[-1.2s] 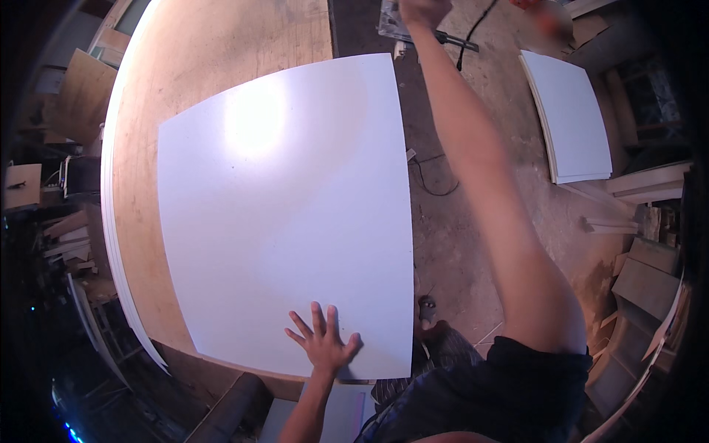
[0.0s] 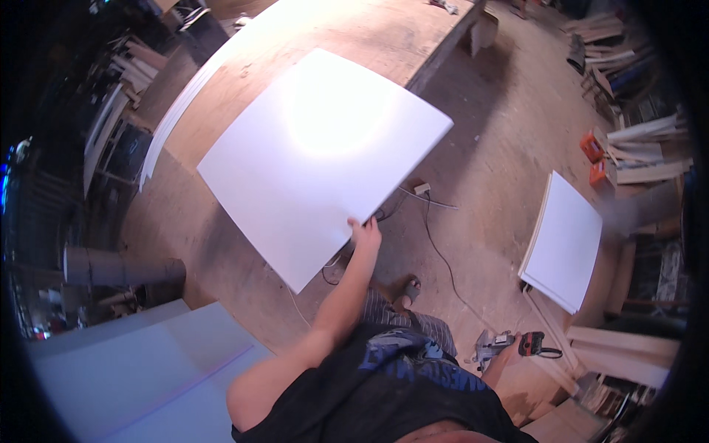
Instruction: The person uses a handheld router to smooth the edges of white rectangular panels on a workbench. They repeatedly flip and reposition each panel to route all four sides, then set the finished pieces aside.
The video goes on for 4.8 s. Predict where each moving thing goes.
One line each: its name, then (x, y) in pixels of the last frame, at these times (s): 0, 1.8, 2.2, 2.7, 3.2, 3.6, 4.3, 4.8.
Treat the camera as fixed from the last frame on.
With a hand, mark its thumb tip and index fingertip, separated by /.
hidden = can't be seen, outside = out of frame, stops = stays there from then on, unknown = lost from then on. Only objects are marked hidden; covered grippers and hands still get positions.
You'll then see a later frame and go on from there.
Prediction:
white rectangular panel: (321, 161) (341, 144) (356, 139) (375, 123) (367, 126) (374, 137) (381, 163) (382, 165)
black and red handheld router: (514, 347) (518, 327) (517, 332) (495, 333) (498, 318) (498, 316) (487, 271) (477, 271)
left hand: (346, 219)/(357, 214) (295, 223)/(279, 204) (326, 203)/(309, 185) (414, 223)/(425, 202) (388, 217)/(400, 200) (407, 242)/(421, 214) (448, 202)/(443, 174) (450, 193)/(441, 168)
right hand: (520, 333)/(519, 337) (526, 311)/(523, 316) (523, 319)/(520, 321) (496, 323)/(503, 325) (490, 308)/(502, 309) (492, 310)/(506, 305) (466, 261)/(484, 256) (456, 259)/(483, 252)

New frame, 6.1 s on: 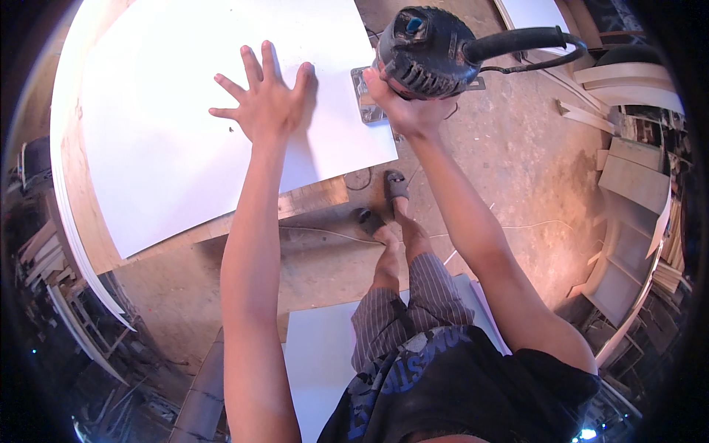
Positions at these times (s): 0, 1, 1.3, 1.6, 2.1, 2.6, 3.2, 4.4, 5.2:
black and red handheld router: (412, 64) outside outside outside outside outside outside (558, 171) (595, 135)
left hand: (310, 70)/(263, 44) (308, 88)/(264, 60) (310, 95)/(267, 68) (312, 102)/(271, 69) (313, 109)/(272, 77) (315, 110)/(275, 78) (308, 107)/(272, 79) (419, 46)/(401, 24) (547, 185)/(529, 180)
right hand: (366, 75)/(391, 64) outside outside outside outside unknown

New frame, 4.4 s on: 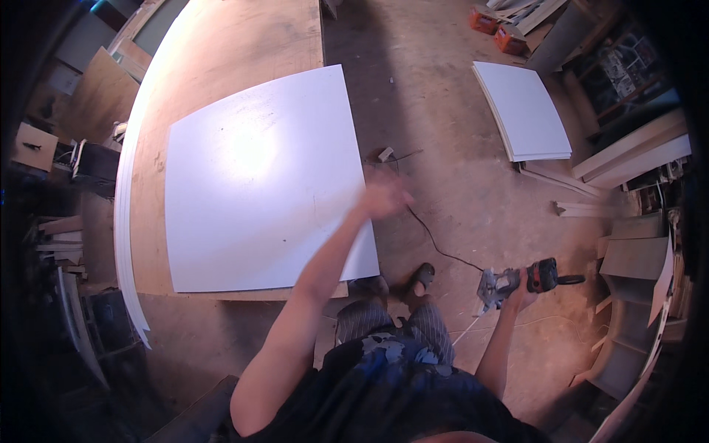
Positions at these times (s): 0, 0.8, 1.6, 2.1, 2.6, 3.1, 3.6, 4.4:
white rectangular panel: (266, 183) (266, 183) (251, 180) (257, 203) (267, 196) (289, 237) (312, 194) (342, 153)
black and red handheld router: (521, 280) (534, 251) (561, 276) (557, 287) (557, 264) (552, 270) (544, 262) (550, 263)
left hand: (414, 199)/(407, 180) (487, 291)/(472, 288) (358, 243)/(365, 249) (313, 316)/(321, 317) (310, 299)/(319, 297) (323, 355)/(321, 350) (272, 312)/(274, 311) (439, 243)/(432, 220)
right hand: (526, 274)/(533, 275) (534, 241)/(543, 238) (570, 264)/(571, 261) (568, 272)/(572, 271) (553, 250)/(557, 248) (555, 254)/(557, 255) (548, 248)/(553, 247) (550, 252)/(558, 250)

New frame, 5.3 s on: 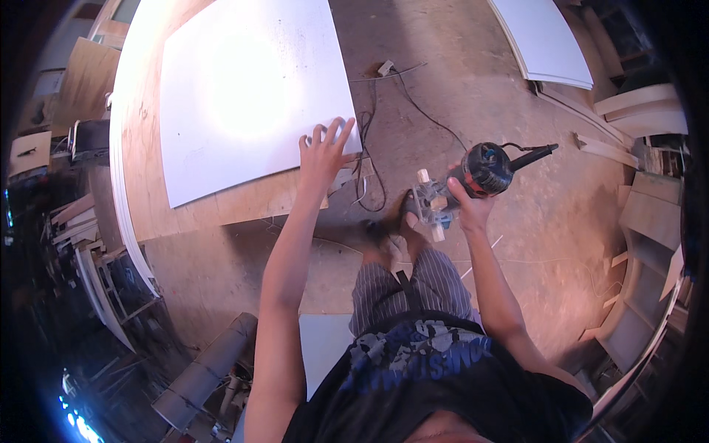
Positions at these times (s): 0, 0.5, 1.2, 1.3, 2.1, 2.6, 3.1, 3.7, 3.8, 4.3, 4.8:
black and red handheld router: (468, 181) (395, 151) (359, 155) (361, 153) (352, 113) (341, 84) (334, 55) (322, 20) (320, 17) outside outside
left hand: (349, 158)/(354, 120) (305, 117)/(289, 101) (303, 97)/(278, 82) (300, 94)/(274, 81) (304, 100)/(277, 82) unknown
right hand: (448, 181)/(467, 161) (368, 155)/(385, 142) (332, 157)/(346, 146) (332, 156)/(346, 145) (328, 124)/(338, 124) (318, 96)/(329, 87) (309, 71)/(323, 53) (302, 34)/(315, 22) (299, 32)/(316, 14) (291, 3)/outside outside

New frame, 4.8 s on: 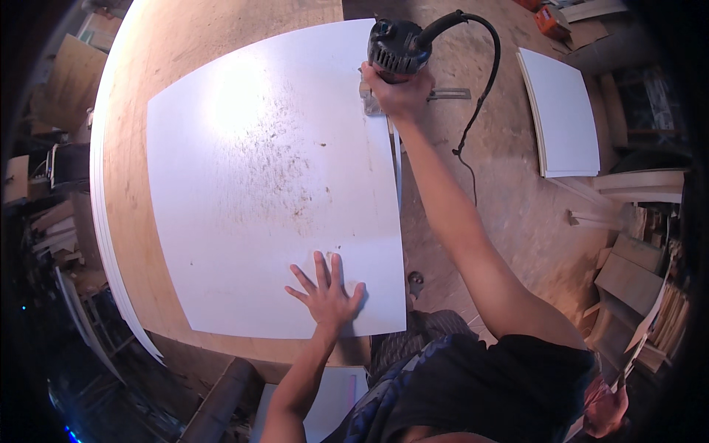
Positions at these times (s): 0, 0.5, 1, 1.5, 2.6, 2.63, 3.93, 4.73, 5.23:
white rectangular panel: (277, 186) (277, 186) (277, 186) (277, 186) (277, 186) (277, 186) (294, 254) (282, 222) (275, 222)
black and red handheld router: (393, 59) (379, 8) outside (464, 19) (593, 125) (593, 122) (582, 164) (550, 300) (530, 336)
thin white offcut strip: (398, 166) (398, 166) (398, 166) (443, 81) (525, 197) (514, 212) (470, 337) stops
left hand: (359, 284)/(333, 255) (360, 287)/(336, 259) (360, 289)/(336, 260) (367, 270)/(346, 247) (523, 209)/(506, 198) (512, 205)/(488, 191) (358, 362)/(336, 374) (395, 340)/(391, 329) (404, 320)/(413, 307)
right hand: (369, 64)/(383, 63) (352, 13)/outside outside (448, 8)/(469, 6) (599, 113)/(602, 114) (599, 110)/(602, 110) (587, 152)/(587, 148) (554, 294)/(560, 285) (532, 332)/(538, 323)

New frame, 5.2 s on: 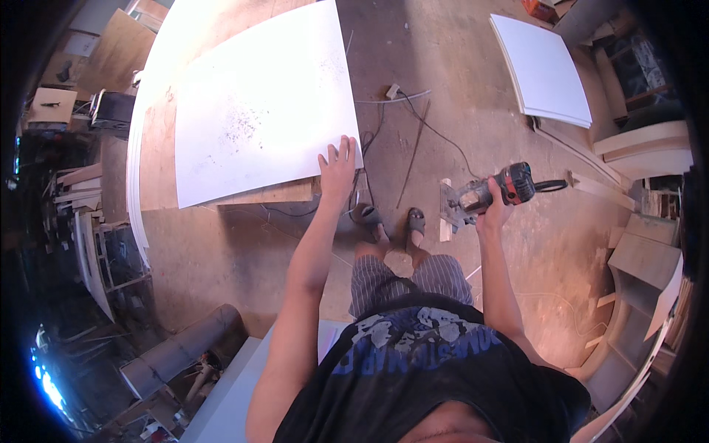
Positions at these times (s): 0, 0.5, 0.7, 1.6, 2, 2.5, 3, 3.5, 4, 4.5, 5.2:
black and red handheld router: (493, 192) (430, 186) (401, 189) (369, 184) (369, 156) (362, 100) (346, 36) outside outside (387, 30) (424, 87)
left hand: (347, 163)/(351, 140) (320, 159)/(313, 140) (311, 138)/(301, 122) (317, 112)/(299, 96) (317, 115)/(299, 97) (319, 119)/(299, 100) (320, 128)/(301, 109) (320, 134)/(301, 116) (317, 133)/(301, 115) (324, 86)/(320, 74) (389, 83)/(380, 66)
right hand: (491, 181)/(498, 176) (410, 186)/(433, 165) (373, 191)/(397, 167) (348, 184)/(365, 164) (343, 161)/(359, 138) (338, 112)/(359, 86) (329, 45)/(339, 32) outside outside (371, 29)/(382, 25) (406, 93)/(422, 81)

